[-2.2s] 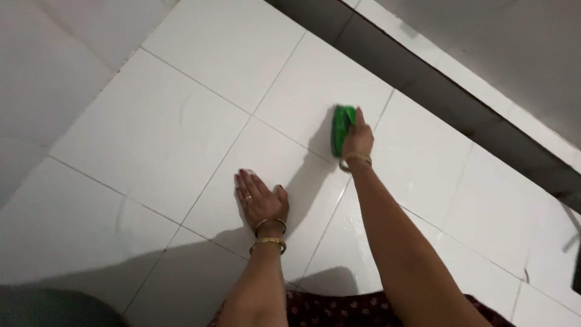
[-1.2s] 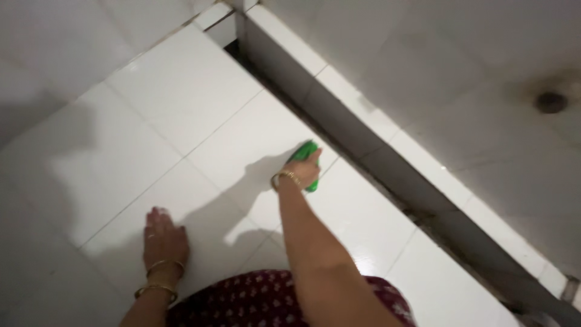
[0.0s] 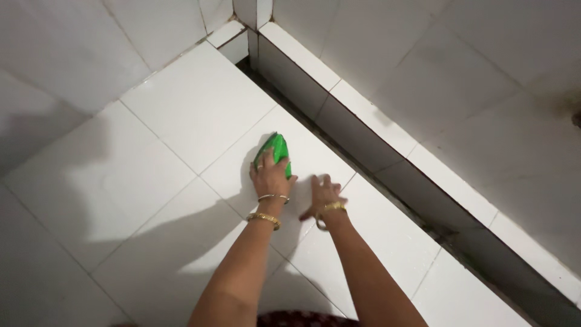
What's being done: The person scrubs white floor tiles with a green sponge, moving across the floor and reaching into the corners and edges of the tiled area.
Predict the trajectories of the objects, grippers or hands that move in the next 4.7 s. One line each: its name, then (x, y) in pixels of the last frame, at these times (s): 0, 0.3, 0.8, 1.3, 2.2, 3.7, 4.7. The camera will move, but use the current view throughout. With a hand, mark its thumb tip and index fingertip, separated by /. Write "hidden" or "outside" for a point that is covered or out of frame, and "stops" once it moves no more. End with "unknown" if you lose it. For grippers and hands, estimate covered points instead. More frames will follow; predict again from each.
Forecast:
green scrub brush: (274, 158) (225, 117) (300, 141) (251, 95) (285, 122) (236, 117) (286, 183)
left hand: (295, 179)/(287, 160) (239, 142)/(234, 124) (301, 158)/(301, 148) (260, 118)/(259, 106) (287, 143)/(285, 132) (247, 139)/(245, 128) (285, 206)/(288, 193)
right hand: (300, 222)/(314, 175) (304, 229)/(309, 174) (296, 212)/(306, 160) (295, 211)/(305, 159) (295, 211)/(304, 158) (290, 191)/(310, 158) (310, 222)/(339, 180)

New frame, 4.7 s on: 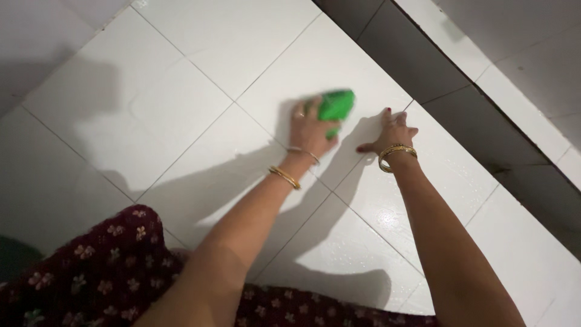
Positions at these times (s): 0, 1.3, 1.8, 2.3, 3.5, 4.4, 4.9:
green scrub brush: (333, 111) (363, 121) (482, 93) (419, 17) (458, 72) outside outside
left hand: (331, 137)/(335, 123) (320, 93)/(321, 77) (345, 57)/(339, 30) (346, 55)/(341, 28) (333, 49)/(320, 22) (284, 22)/outside (286, 22)/outside
right hand: (355, 155)/(390, 109) (375, 117)/(385, 103) (491, 89)/(498, 81) (439, 13)/(443, 7) (485, 62)/(473, 69) outside outside

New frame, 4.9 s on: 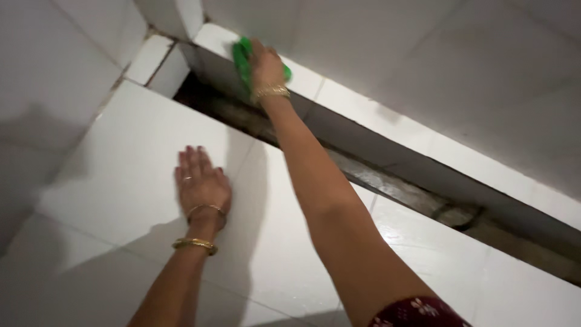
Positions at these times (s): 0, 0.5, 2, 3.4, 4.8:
green scrub brush: (255, 68) (476, 175) (532, 205) outside outside
left hand: (218, 169)/(199, 148) (209, 166)/(190, 145) (443, 231)/(436, 212) (440, 229)/(431, 215) (448, 304)/(452, 280)
right hand: (256, 55)/(256, 42) (489, 172)/(494, 164) (548, 203)/(545, 199) outside outside

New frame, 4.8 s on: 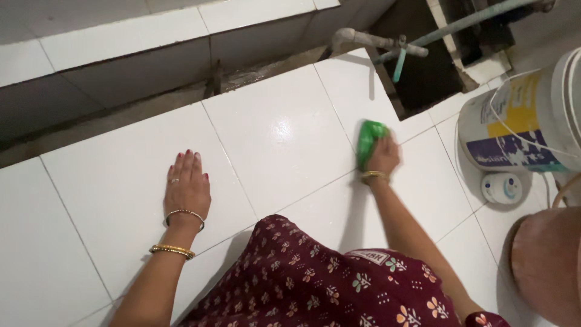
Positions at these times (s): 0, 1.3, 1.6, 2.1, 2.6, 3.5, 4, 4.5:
green scrub brush: (371, 144) (292, 109) (184, 152) (160, 160) (103, 178) (59, 203) outside outside
left hand: (205, 175)/(195, 154) (76, 233)/(48, 220) (76, 234)/(46, 222) (74, 234)/(46, 221) (73, 235)/(49, 221) outside outside outside
right hand: (383, 140)/(386, 134) (297, 99)/(295, 87) (189, 145)/(179, 139) (167, 148)/(160, 148) (107, 177)/(85, 170) (56, 210)/(40, 209) outside outside

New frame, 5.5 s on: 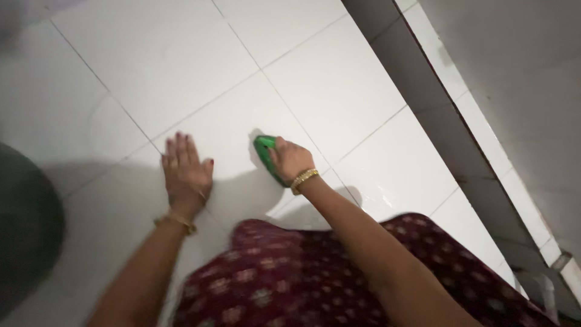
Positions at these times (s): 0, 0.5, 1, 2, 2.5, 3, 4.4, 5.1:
green scrub brush: (271, 158) (269, 152) (254, 99) (216, 131) (212, 125) (194, 118) (268, 71) (242, 100)
left hand: (211, 157)/(190, 133) (198, 152)/(172, 140) stops
right hand: (272, 148)/(281, 148) (268, 146)/(271, 136) (250, 94)/(251, 80) (224, 131)/(212, 113) (218, 118)/(216, 106) (205, 117)/(194, 97) (272, 69)/(273, 51) (254, 98)/(248, 83)

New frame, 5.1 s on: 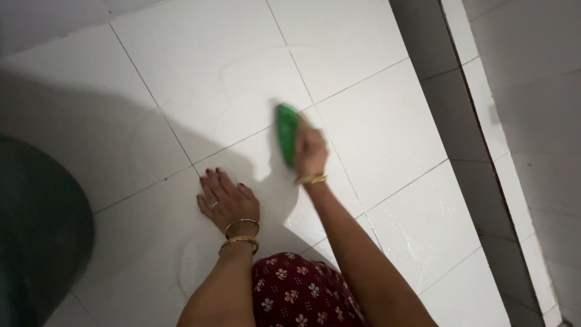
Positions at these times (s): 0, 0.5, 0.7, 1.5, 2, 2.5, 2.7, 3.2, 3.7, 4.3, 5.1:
green scrub brush: (291, 134) (283, 115) (269, 153) (277, 107) (294, 116) (303, 133) (277, 118) (297, 132) (317, 141) (307, 130) (274, 160)
right hand: (304, 134)/(302, 118) (295, 118)/(294, 103) (279, 153)/(268, 144) (284, 103)/(281, 84) (298, 113)/(300, 99) (305, 131)/(301, 124) (282, 119)/(280, 108) (290, 135)/(305, 126) (306, 138)/(328, 132) (297, 130)/(317, 124) (265, 168)/(278, 153)

